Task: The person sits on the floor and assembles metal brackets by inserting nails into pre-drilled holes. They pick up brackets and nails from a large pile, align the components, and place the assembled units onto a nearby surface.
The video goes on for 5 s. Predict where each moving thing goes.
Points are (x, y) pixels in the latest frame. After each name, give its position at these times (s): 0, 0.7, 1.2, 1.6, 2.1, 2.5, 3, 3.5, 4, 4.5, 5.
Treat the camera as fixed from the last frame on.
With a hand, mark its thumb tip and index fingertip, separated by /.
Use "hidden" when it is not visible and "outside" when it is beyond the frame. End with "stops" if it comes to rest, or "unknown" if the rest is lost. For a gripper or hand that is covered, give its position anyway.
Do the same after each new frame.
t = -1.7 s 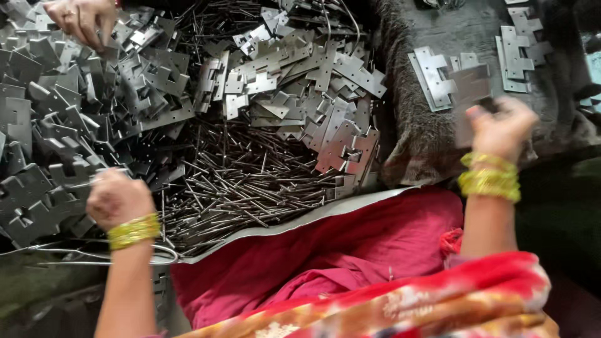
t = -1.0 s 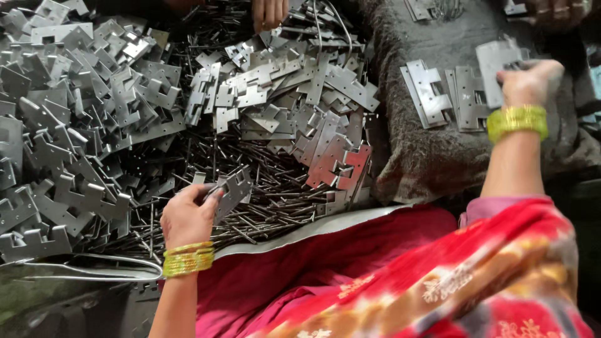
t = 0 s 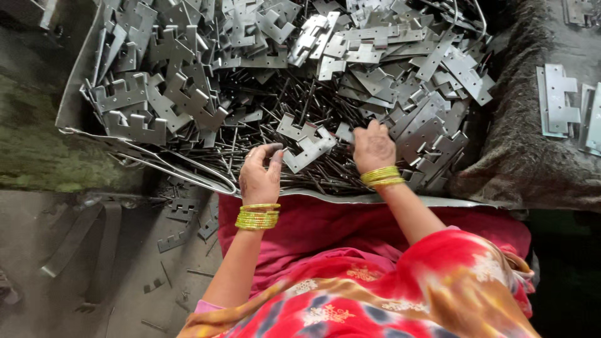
notched steel hinge leaf: (347, 133) (437, 164) (424, 176) (414, 168) (388, 157) (368, 202) (541, 81) (582, 72) stops
notched steel hinge leaf: hidden hidden (362, 89) (376, 123) (377, 162) (361, 202) (535, 84) hidden hidden hidden hidden
notched steel hinge leaf: (311, 150) (311, 150) (311, 150) (311, 150) (311, 150) (311, 150) (326, 145) (334, 146) (375, 149) (451, 166) (376, 165)
steel nail: (279, 150) (355, 175) (400, 190) (391, 176) (362, 161) hidden hidden hidden hidden hidden hidden
steel nail: hidden hidden hidden hidden hidden hidden hidden hidden (297, 158) (417, 176) (358, 177)
left hand: (282, 152)/(279, 147) (377, 89)/(380, 73) (371, 115)/(375, 109) (376, 112)/(375, 105) (364, 164)/(360, 157) (343, 196)/(348, 182) (302, 153)/(291, 135) (304, 164)/(304, 158) (304, 161)/(304, 154) (400, 90)/(392, 81) (296, 141)/(287, 128)
right hand: (356, 139)/(358, 137) (433, 154)/(425, 146) (414, 167)/(406, 157) (401, 158)/(397, 148) (376, 157)/(374, 148) (372, 190)/(371, 163) (542, 91)/(577, 82) (365, 157)/(354, 153) (344, 138)/(345, 140) (442, 151)/(436, 147) (364, 153)/(359, 148)

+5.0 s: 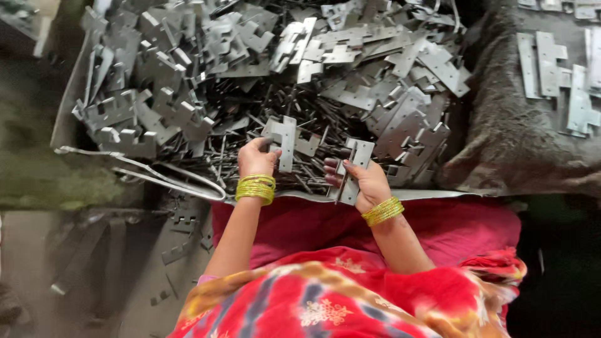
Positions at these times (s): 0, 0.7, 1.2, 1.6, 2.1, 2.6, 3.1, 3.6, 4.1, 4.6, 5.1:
notched steel hinge leaf: (353, 171) (341, 169) (523, 69) (542, 73) (542, 73) (542, 73) (542, 73) hidden hidden hidden hidden
notched steel hinge leaf: (283, 143) (341, 172) (516, 75) hidden hidden hidden hidden hidden hidden hidden hidden
notched steel hinge leaf: (306, 144) (306, 144) (313, 147) (306, 149) (336, 136) (359, 133) (403, 174) (379, 168) (369, 156) (374, 168) (511, 86)
notched steel hinge leaf: hidden hidden hidden hidden hidden hidden (369, 120) (340, 136) (362, 162) (373, 169) (491, 98)
steel nail: hidden hidden hidden hidden hidden (332, 127) (374, 187) (359, 177) (347, 163) hidden hidden
left hand: (279, 152)/(270, 139) (332, 177)/(333, 166) (295, 137)/(288, 128) (294, 137)/(283, 133) (304, 142)/(299, 146) (330, 101)/(326, 100) (360, 123)/(362, 112) (331, 125)/(332, 117) (358, 172)/(356, 168) (289, 104)/(289, 99) (257, 100)/(257, 97)
right hand: (346, 159)/(342, 155) (343, 156)/(355, 137) (524, 79)/(552, 74) (414, 114)/(437, 101) (329, 133)/(324, 129) (347, 144)/(343, 137) (388, 163)/(382, 159) (371, 151)/(362, 147) (365, 150)/(363, 141) (377, 182)/(380, 172) (487, 115)/(501, 109)

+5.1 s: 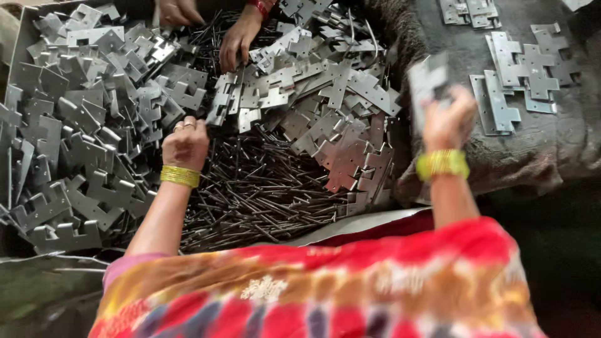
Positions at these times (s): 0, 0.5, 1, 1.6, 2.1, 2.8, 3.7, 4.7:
notched steel hinge leaf: (428, 86) (454, 71) (454, 71) hidden hidden hidden hidden hidden
notched steel hinge leaf: hidden (336, 148) (308, 148) (396, 171) (368, 157) (326, 148) (282, 189) (470, 71)
notched steel hinge leaf: hidden hidden hidden hidden hidden (255, 172) (285, 193) hidden
left hand: (199, 129)/(198, 126) (322, 154)/(322, 140) (247, 174)/(249, 167) (341, 130)/(334, 114) (276, 132)/(277, 127) (255, 184)/(232, 177) (274, 199)/(272, 192) (277, 175)/(273, 165)
right hand: (428, 105)/(440, 98) (348, 131)/(336, 132) (299, 151)/(302, 152) (404, 158)/(397, 151) (359, 157)/(357, 152) (317, 144)/(316, 142) (285, 171)/(286, 157) (384, 125)/(380, 120)

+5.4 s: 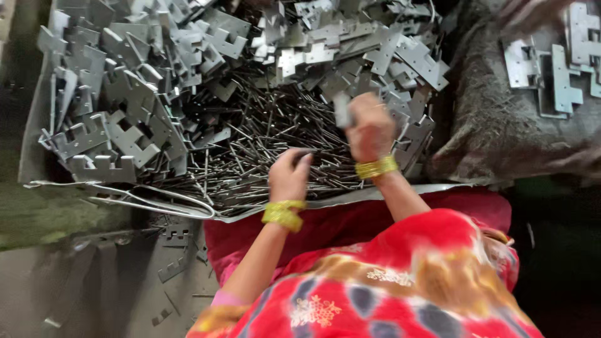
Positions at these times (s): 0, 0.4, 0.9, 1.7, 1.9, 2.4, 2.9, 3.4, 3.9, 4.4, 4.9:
notched steel hinge leaf: (344, 111) (450, 151) (364, 176) (332, 169) (296, 186) (337, 129) (517, 55) (517, 55) (517, 55) (517, 55) hidden
notched steel hinge leaf: hidden (380, 128) (294, 151) (339, 170) (319, 174) (345, 128) hidden hidden hidden hidden hidden
notched steel hinge leaf: hidden hidden (299, 165) (284, 163) (284, 163) (284, 163) (284, 163) (284, 163) (294, 159) (294, 155) (276, 186)
notched steel hinge leaf: hidden hidden hidden hidden hidden hidden (282, 113) (327, 128) (413, 109) (346, 162) (304, 164)
steel nail: (306, 152) (419, 165) (355, 181) (322, 172) hidden hidden hidden hidden hidden hidden hidden
steel nail: hidden hidden hidden hidden hidden hidden hidden hidden (358, 121) (333, 172) (288, 171)
left hand: (311, 158)/(309, 154) (375, 141)/(369, 133) (288, 159)/(278, 153) (325, 182)/(315, 173) (307, 183)/(305, 173) (193, 151)/(179, 154) (272, 138)/(265, 143) (283, 184)/(279, 180) (295, 171)/(275, 163) (286, 162)/(278, 157) (296, 179)/(289, 175)
right hand: (361, 113)/(359, 113) (450, 136)/(437, 134) (365, 156)/(359, 149) (334, 158)/(327, 152) (327, 156)/(335, 132) (366, 136)/(368, 131) (482, 71)/(520, 64) (334, 136)/(338, 135) (387, 117)/(392, 112) (338, 152)/(334, 150) (299, 156)/(294, 153)

